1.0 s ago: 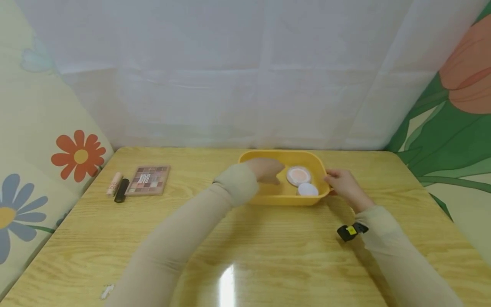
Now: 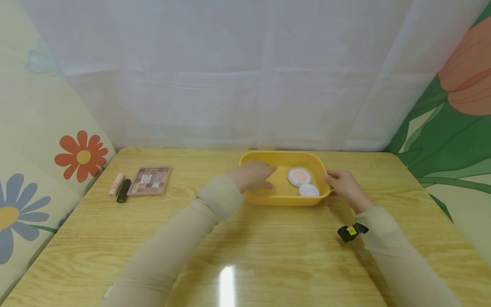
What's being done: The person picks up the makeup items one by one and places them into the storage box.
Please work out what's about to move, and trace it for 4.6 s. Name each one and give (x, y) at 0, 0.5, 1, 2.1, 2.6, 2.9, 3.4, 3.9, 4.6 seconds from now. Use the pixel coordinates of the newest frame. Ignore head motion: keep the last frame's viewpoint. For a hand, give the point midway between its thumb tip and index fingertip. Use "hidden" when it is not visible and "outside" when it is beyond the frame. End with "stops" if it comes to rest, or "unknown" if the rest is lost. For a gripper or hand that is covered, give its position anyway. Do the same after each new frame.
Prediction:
left hand: (277, 178) (272, 182) (263, 181) (244, 180) (230, 182) (224, 183) (216, 183) (203, 184) (190, 182)

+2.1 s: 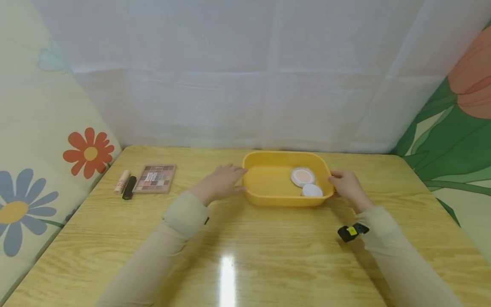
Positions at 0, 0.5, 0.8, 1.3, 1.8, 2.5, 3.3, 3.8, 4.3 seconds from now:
left hand: (248, 180) (234, 181) (228, 182) (221, 183) (207, 183) (195, 180) (184, 181) (177, 176) (166, 178)

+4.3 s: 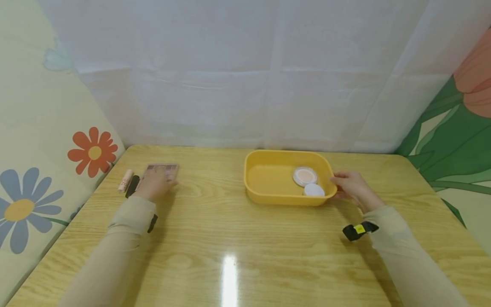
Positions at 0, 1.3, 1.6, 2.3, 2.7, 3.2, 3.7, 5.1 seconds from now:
square eyeshadow palette: (159, 177) (160, 176) (164, 177) (171, 178) (174, 178) (178, 179) (178, 179) (191, 182)
left hand: (169, 178) (168, 177) (172, 178) (179, 182) (172, 174) (171, 175) (163, 171) (174, 174)

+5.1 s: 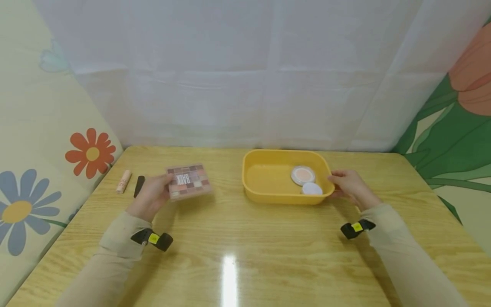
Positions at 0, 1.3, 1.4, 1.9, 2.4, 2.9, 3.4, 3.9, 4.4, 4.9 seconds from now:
square eyeshadow palette: (189, 182) (205, 182) (207, 182) (212, 181) (218, 179) (227, 176) (234, 174) (240, 173) (247, 172) (253, 172)
left hand: (172, 174) (190, 174) (191, 174) (196, 172) (202, 168) (212, 165) (220, 162) (228, 162) (237, 159) (245, 159)

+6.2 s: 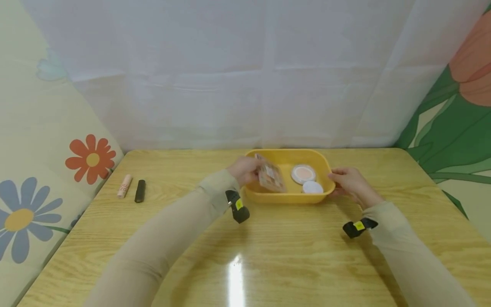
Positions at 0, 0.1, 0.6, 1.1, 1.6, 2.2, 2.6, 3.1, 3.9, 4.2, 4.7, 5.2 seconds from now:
square eyeshadow palette: (269, 174) (271, 174) (276, 176) (275, 177) (277, 179) stops
left hand: (268, 161) (269, 161) (275, 163) (277, 166) (271, 169) (271, 172) (267, 172) unknown

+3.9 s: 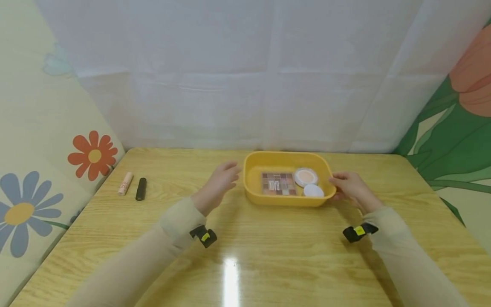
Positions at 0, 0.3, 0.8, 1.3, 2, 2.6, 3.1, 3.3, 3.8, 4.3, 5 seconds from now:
left hand: (239, 166) (235, 166) (224, 165) (216, 167) (206, 170) (195, 172) unknown

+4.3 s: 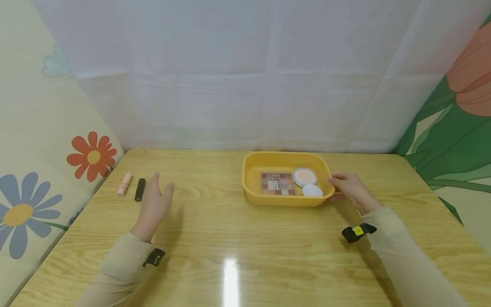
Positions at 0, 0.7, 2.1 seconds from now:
left hand: (162, 179) (154, 188) (147, 194)

